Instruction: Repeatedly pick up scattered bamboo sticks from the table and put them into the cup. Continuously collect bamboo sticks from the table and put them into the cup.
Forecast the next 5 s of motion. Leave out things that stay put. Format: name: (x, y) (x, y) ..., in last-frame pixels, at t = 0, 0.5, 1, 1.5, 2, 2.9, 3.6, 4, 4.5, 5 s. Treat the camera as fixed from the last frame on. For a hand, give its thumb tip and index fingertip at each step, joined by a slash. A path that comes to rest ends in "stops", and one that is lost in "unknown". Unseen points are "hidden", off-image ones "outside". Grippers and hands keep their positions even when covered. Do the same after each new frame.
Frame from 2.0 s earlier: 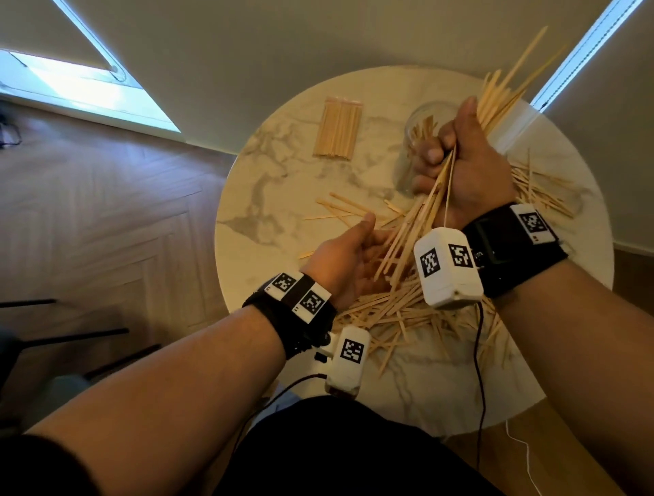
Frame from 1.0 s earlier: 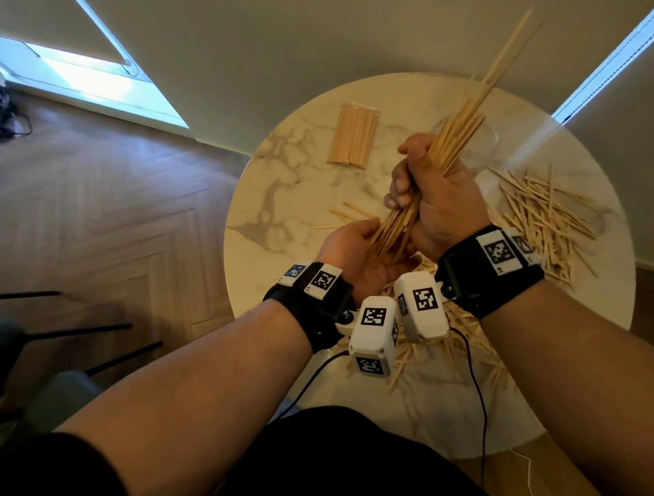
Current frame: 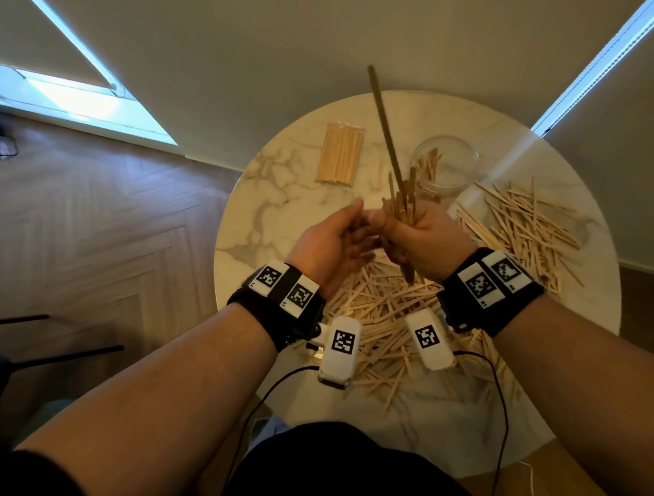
bundle of bamboo sticks: (403, 215) (394, 255) (391, 265) (426, 191) (508, 95) hidden hidden hidden hidden hidden
bundle of bamboo sticks: (526, 220) (526, 220) (526, 220) (526, 220) (526, 220) (526, 220) (512, 210) (491, 231) (481, 243) (481, 230)
single bamboo stick: (384, 123) (387, 138) (387, 138) (387, 138) (387, 138) (387, 138) (387, 138) (365, 201) hidden hidden
left hand: (357, 203)/(385, 221) (384, 182)/(401, 206) (399, 200)/(413, 229) (370, 217)/(406, 227) (359, 193)/(367, 201) (386, 189)/(389, 164) (374, 202)/(381, 185) (355, 227)/(362, 224) (345, 243)/(352, 238) (373, 312)/(375, 308)
right hand: (373, 213)/(379, 243) (365, 271)/(393, 281) (363, 280)/(360, 270) (393, 170)/(398, 208) (502, 47)/(489, 86) (484, 215)/(506, 204) (488, 225)/(521, 201) (477, 248)/(502, 225) (474, 248)/(491, 238) (491, 241)/(492, 234)

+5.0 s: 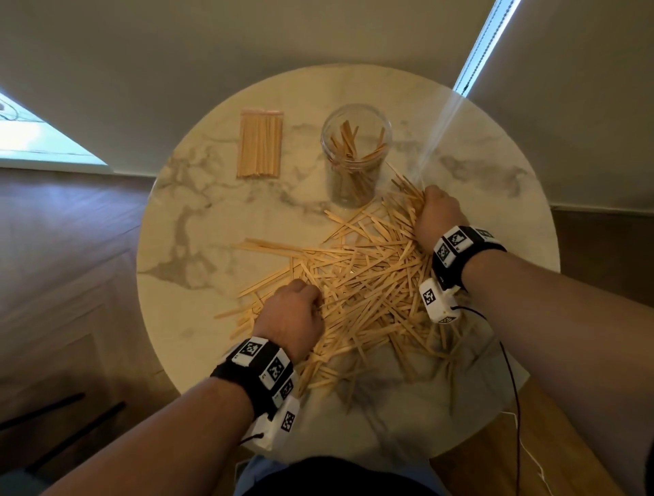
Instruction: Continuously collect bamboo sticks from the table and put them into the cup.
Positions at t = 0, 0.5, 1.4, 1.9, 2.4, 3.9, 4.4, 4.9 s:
bundle of bamboo sticks: (415, 199) (449, 140) (333, 211) (322, 209) (338, 194) (317, 142) (326, 93) (310, 130)
left hand: (316, 308)/(319, 302) (332, 298)/(329, 289) (317, 136)/(311, 138) (330, 159)/(318, 156) (225, 123)/(278, 138) (265, 149)/(290, 201) (232, 169)/(292, 198) (247, 147)/(313, 189)
right hand: (426, 209)/(427, 202) (447, 151)/(448, 146) (309, 244)/(326, 232) (300, 230)/(326, 246) (292, 178)/(326, 213) (252, 158)/(259, 137) (290, 72)/(279, 93) (247, 139)/(270, 174)

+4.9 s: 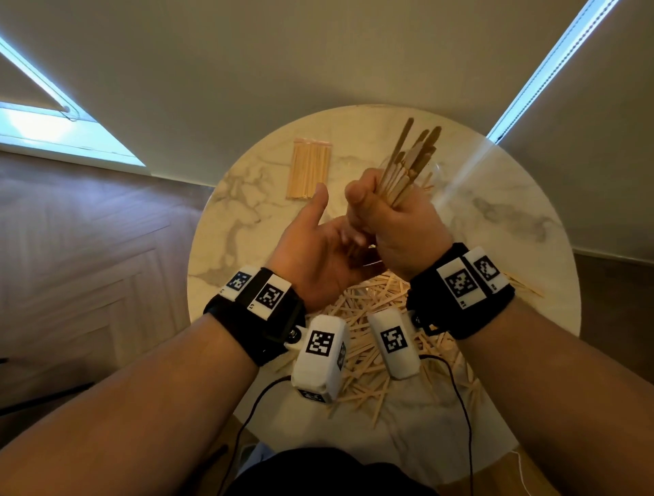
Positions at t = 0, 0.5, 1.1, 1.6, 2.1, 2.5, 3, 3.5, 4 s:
bundle of bamboo sticks: (396, 184) (348, 248) (457, 128) (409, 187) hidden hidden hidden hidden hidden
left hand: (330, 186)/(378, 225) (368, 166)/(374, 194) (413, 205)/(394, 155) (409, 202)/(386, 151) (404, 207)/(382, 151) (402, 204)/(383, 152) (415, 205)/(369, 149) (382, 368)/(385, 334) (381, 376)/(387, 344)
right hand: (344, 186)/(354, 214) (319, 270)/(345, 266) (451, 88)/(426, 137) (414, 175)/(415, 172) (432, 178)/(424, 170) (399, 186)/(396, 184) (441, 190)/(434, 180) (501, 377)/(547, 354) (468, 363)/(496, 345)

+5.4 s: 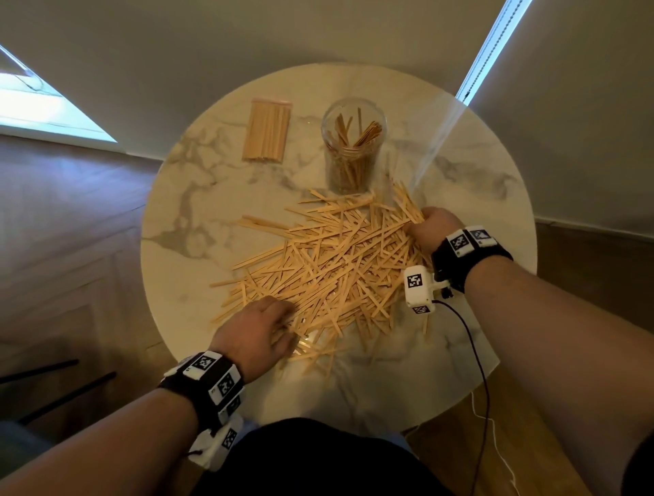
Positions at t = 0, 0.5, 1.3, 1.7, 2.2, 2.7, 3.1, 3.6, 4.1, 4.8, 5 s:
bundle of bamboo sticks: (411, 210) (425, 190) (453, 122) (387, 143) (353, 130) (363, 93) (272, 68) (250, 123) (255, 186) (228, 131) (187, 67)
left hand: (294, 331)/(293, 306) (302, 305)/(305, 280) (300, 226)/(301, 207) (308, 235)/(310, 200) (264, 169)/(272, 200) (274, 170)/(311, 191) (274, 162)/(312, 186) (263, 169)/(301, 176) (148, 20)/(216, 61) (210, 125)/(269, 166) (229, 152)/(287, 185)
right hand: (406, 224)/(408, 228) (418, 200)/(415, 189) (457, 102)/(436, 117) (413, 101)/(388, 114) (385, 85)/(354, 101) (360, 57)/(348, 79) (241, 35)/(264, 101) (197, 106)/(235, 150) (227, 202)/(252, 210) (185, 112)/(217, 162) (132, 9)/(191, 106)

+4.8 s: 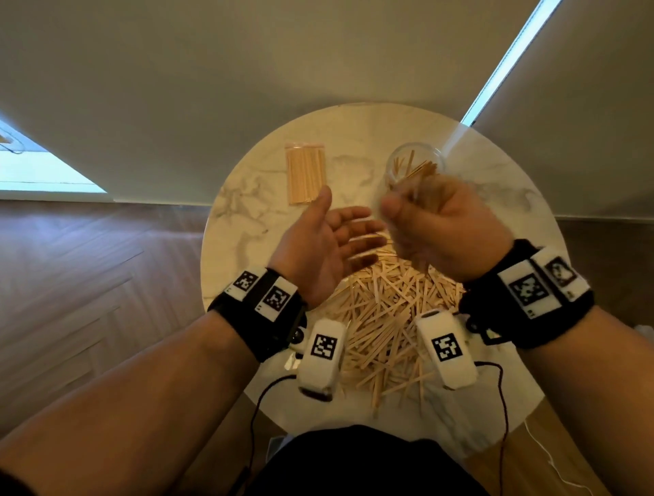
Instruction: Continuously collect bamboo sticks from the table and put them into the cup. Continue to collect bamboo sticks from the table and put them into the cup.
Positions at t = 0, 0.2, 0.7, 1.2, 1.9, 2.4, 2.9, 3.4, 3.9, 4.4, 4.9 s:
bundle of bamboo sticks: (417, 210) (458, 178) (430, 195) (454, 139) (412, 176) hidden hidden hidden hidden hidden hidden
left hand: (326, 191)/(369, 218) (347, 213)/(401, 236) (380, 216)/(414, 225) (432, 193)/(395, 146) (420, 189)/(400, 158) (368, 235)/(353, 193) (343, 343)/(346, 318) (404, 397)/(387, 354) (382, 372)/(364, 347) (374, 362)/(355, 348) (366, 355)/(353, 335)
right hand: (373, 196)/(391, 234) (417, 138)/(418, 200) (407, 157)/(401, 218) (474, 87)/(436, 122) (432, 180)/(429, 166) (404, 189)/(400, 188) (472, 284)/(470, 272) (465, 335)/(468, 308) (494, 290)/(489, 282) (447, 279)/(469, 260) (435, 267)/(453, 271)

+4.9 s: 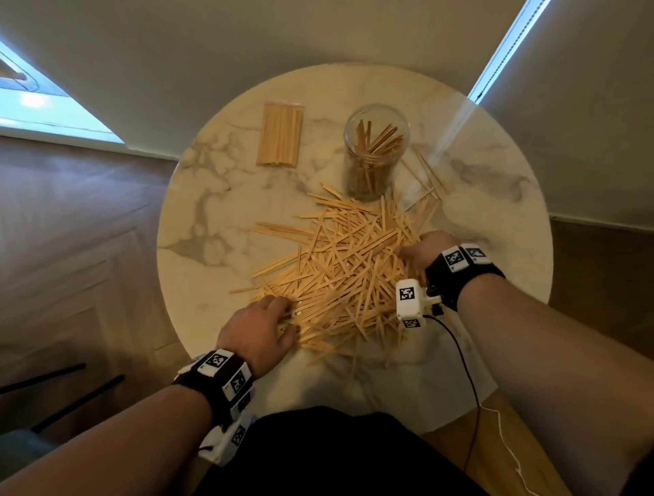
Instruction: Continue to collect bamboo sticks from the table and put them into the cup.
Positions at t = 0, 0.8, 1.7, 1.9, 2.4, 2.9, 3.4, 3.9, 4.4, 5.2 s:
bundle of bamboo sticks: (419, 230) (430, 222) (382, 197) (348, 207) (402, 171) (431, 118) (374, 171) (331, 202) (409, 93) (374, 136)
left hand: (297, 325)/(292, 303) (311, 302)/(310, 284) (346, 132)/(335, 99) (339, 66)/(358, 78) (297, 112)/(354, 162) (327, 171)/(393, 198) (327, 166)/(373, 190) (323, 116)/(343, 145) (377, 163)/(359, 112) (375, 156)/(351, 105)
right hand: (393, 247)/(414, 254) (421, 240)/(414, 238) (366, 197)/(365, 217) (318, 222)/(335, 231) (358, 131)/(371, 175) (424, 32)/(402, 136) (313, 153)/(341, 198) (301, 215)/(326, 229) (417, 37)/(390, 92) (385, 158)/(380, 142)

